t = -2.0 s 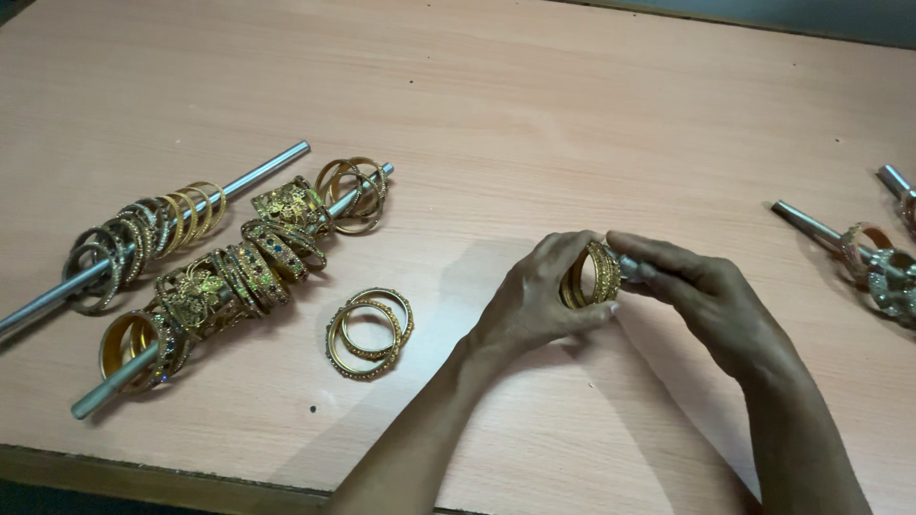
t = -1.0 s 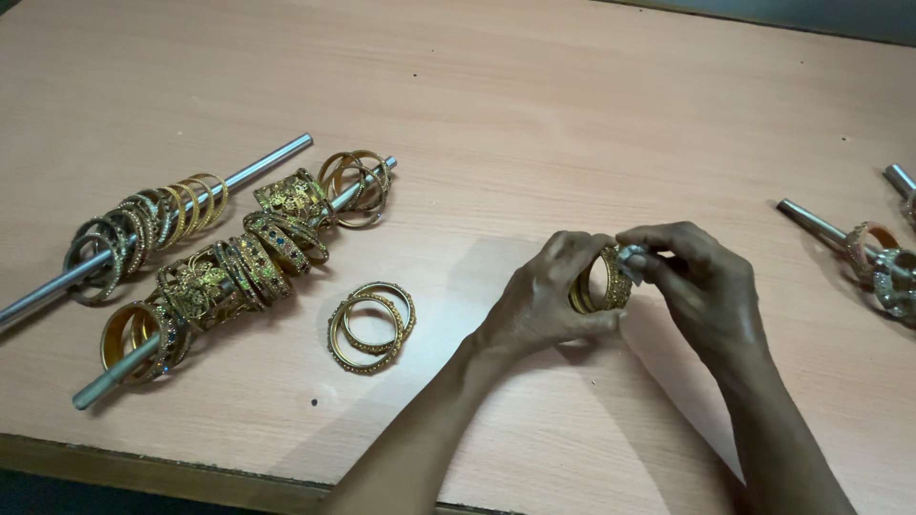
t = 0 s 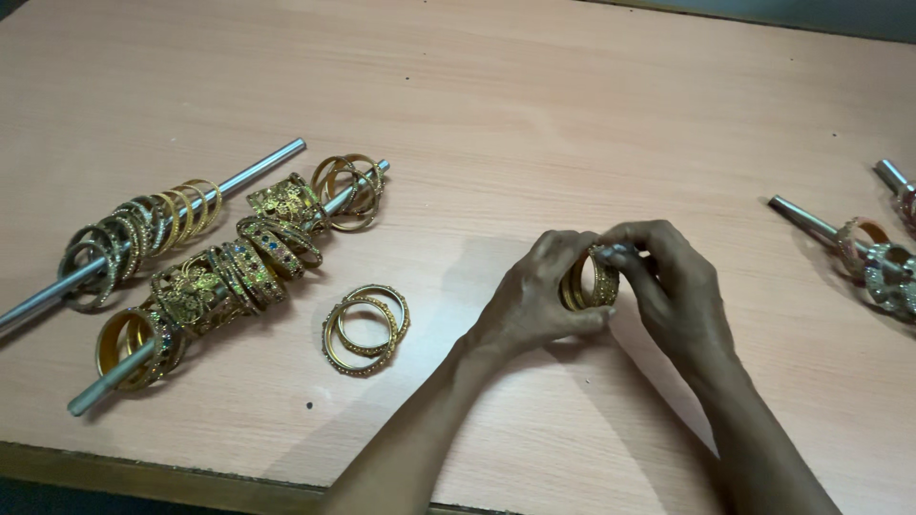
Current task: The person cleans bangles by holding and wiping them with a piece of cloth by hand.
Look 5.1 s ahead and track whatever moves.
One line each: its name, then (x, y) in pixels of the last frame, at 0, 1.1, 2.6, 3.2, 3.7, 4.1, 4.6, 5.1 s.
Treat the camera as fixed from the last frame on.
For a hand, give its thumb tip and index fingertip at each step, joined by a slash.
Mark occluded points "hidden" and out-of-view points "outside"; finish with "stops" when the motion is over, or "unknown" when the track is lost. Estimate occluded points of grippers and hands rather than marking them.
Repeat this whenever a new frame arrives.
pair of gold bangles: (591, 279) (586, 281) (593, 276) (620, 271) stops
left hand: (611, 323)/(592, 234) (605, 316)/(574, 221) (614, 296)/(578, 250) (630, 290)/(605, 303) (614, 294)/(601, 300) (617, 289)/(599, 305) (619, 300)/(617, 303) (610, 295)/(619, 294)
right hand: (612, 253)/(611, 239) (616, 263)/(599, 237) (613, 274)/(606, 243) (613, 261)/(610, 231) (613, 268)/(605, 234) (610, 273)/(607, 235) (612, 269)/(610, 231) (612, 265)/(608, 230)

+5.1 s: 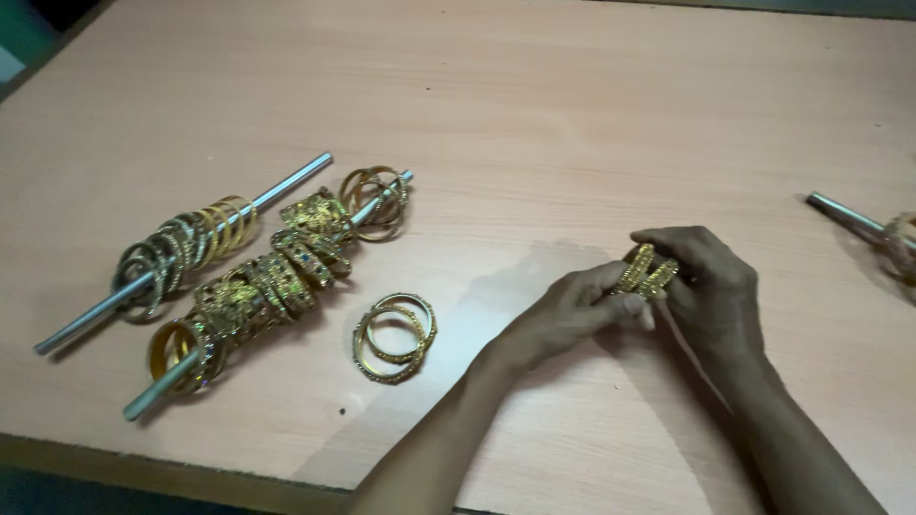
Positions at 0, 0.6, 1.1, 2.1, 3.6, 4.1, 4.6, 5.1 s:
pair of gold bangles: (646, 273) (600, 235) (461, 239) (441, 268) (421, 267) stops
left hand: (642, 297)/(651, 295) (606, 252)/(619, 260) (475, 277)/(475, 287) (463, 304)/(452, 283) (569, 446)/(564, 399) (557, 430)/(550, 386) (552, 423)/(543, 380) (548, 407)/(541, 370)
right hand: (643, 265)/(639, 231) (642, 259)/(638, 215) (613, 286)/(604, 278) (640, 311)/(636, 302) (669, 437)/(660, 418) outside outside outside

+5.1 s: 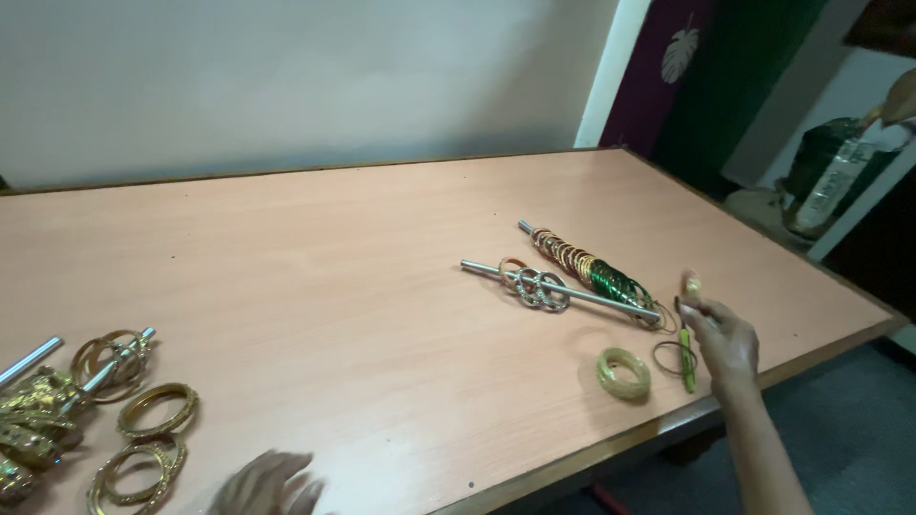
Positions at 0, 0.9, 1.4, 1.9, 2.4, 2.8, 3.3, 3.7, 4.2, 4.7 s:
pink and gold bangle: (691, 290) (306, 380) (310, 371) (298, 341) (329, 338) (274, 358) (209, 404) (243, 419) (231, 469) (236, 508)
pink and gold bangle: (512, 275) (511, 266) (466, 256) (408, 292) (386, 348) (319, 366) (290, 382) (329, 380) (340, 400) (347, 425)
steel rod with silver bangles: (551, 289) (551, 289) (525, 281) (472, 286) (466, 295) (478, 308) (535, 303) (542, 296) stops
left hand: (317, 487)/(306, 458) (322, 386)/(346, 381) (339, 386)/(357, 383) (345, 343)/(354, 350) (380, 337)/(360, 329) (311, 357)/(312, 352) (208, 356)/(294, 354) (231, 364)/(348, 361) (348, 468)/(295, 362) (344, 506)/(313, 384)
right hand: (685, 312)/(690, 307) (482, 279)/(503, 269) (466, 258)/(478, 266) (416, 293)/(419, 290) (428, 324)/(422, 308) (449, 314)/(450, 315) (473, 301)/(477, 295) (345, 415)/(338, 401) (353, 426)/(354, 435) (365, 428)/(369, 460)

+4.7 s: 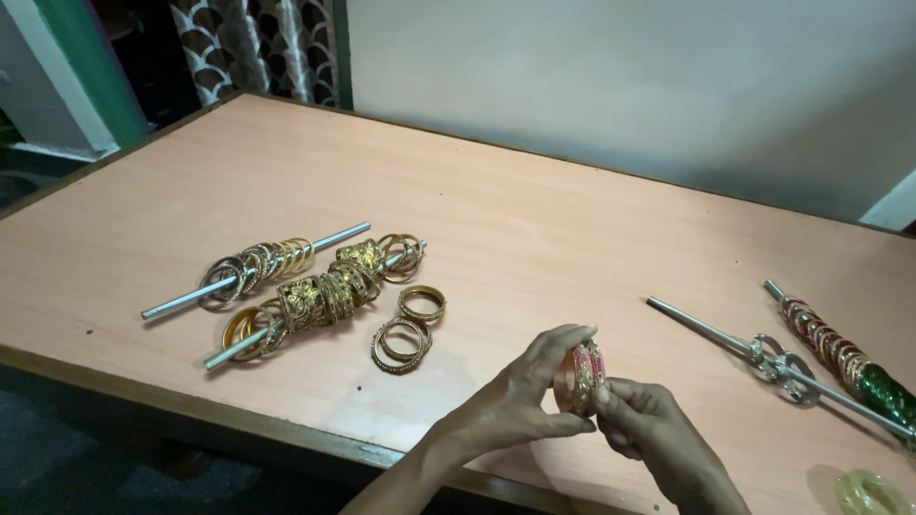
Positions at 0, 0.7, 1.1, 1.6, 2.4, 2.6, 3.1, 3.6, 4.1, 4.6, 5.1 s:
small white cloth: hidden hidden (618, 313) hidden hidden hidden hidden hidden (610, 290) (606, 290) (599, 283)
pink and gold bangle: (577, 381) (566, 375) (538, 304) (535, 293) (541, 290) (542, 289) (545, 291) (542, 290) (544, 294) (553, 307) (556, 304)
pink and gold bangle: (593, 376) (581, 373) (552, 302) (547, 290) (555, 289) (555, 288) (558, 289) (556, 288) (558, 293) (568, 306) (570, 302)
left hand: (587, 435)/(594, 328) (584, 420)/(582, 329) (564, 332)/(544, 276) (553, 307)/(540, 265) (559, 306)/(547, 264) (557, 304)/(549, 269) (550, 310)/(545, 261) (558, 311)/(547, 257) (562, 322)/(550, 271) (571, 338)/(557, 280) (574, 335)/(556, 277)
right hand: (598, 388)/(589, 416) (595, 367)/(586, 405) (615, 311)/(610, 294) (556, 328)/(547, 326) (557, 326)/(550, 324) (556, 330)/(549, 321) (554, 326)/(551, 320) (556, 328)/(552, 318) (600, 291)/(602, 265) (600, 293)/(597, 276) (605, 286)/(605, 269)

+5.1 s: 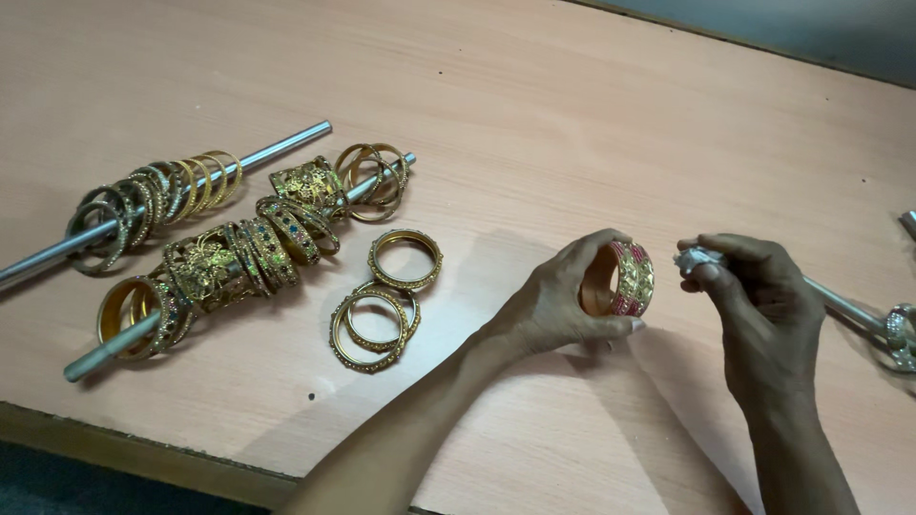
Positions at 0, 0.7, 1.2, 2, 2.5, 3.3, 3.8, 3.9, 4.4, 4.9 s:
pink and gold bangle: (615, 279) (612, 273) (612, 273) (609, 268) (604, 269) (598, 266) (604, 264) (616, 278) (613, 285) (596, 264)
pink and gold bangle: (638, 278) (635, 267) (637, 268) (632, 260) (627, 256) (621, 257) (628, 258) (638, 276) (636, 282) (619, 256)
left hand: (642, 334)/(617, 234) (641, 324)/(628, 227) (642, 330)/(632, 233) (638, 320)/(622, 231) (637, 321)/(618, 230) (633, 317)/(608, 224) (636, 318)/(613, 221) (645, 328)/(628, 225) (636, 339)/(626, 239) (629, 311)/(603, 223)
right hand: (708, 265)/(712, 239) (658, 278)/(649, 253) (660, 276)/(652, 254) (653, 278)/(645, 256) (646, 282)/(637, 260) (643, 281)/(637, 259) (647, 276)/(643, 257) (659, 271)/(653, 249) (659, 269)/(651, 245) (646, 282)/(636, 258)

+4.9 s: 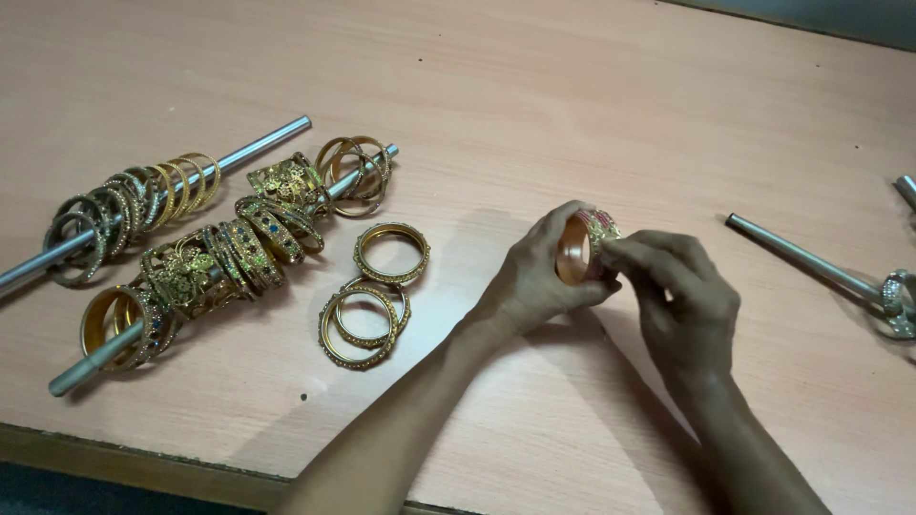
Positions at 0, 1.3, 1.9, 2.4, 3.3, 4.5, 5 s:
pink and gold bangle: (581, 248) (576, 240) (597, 260) (608, 266) (612, 233) (605, 228) (604, 230)
pink and gold bangle: (604, 239) (599, 235) (620, 258) (630, 262) (637, 235) (624, 230) (627, 231)
left hand: (615, 294)/(588, 206) (615, 288)/(580, 197) (620, 309)/(607, 214) (601, 314)/(623, 221) (631, 271)/(632, 254) (616, 262)/(621, 262) (623, 264)/(631, 263)
right hand: (631, 263)/(618, 240) (624, 263)/(617, 241) (645, 246)/(643, 222) (626, 283)/(613, 285) (615, 277)/(609, 260) (614, 288)/(618, 264) (619, 283)/(614, 269)

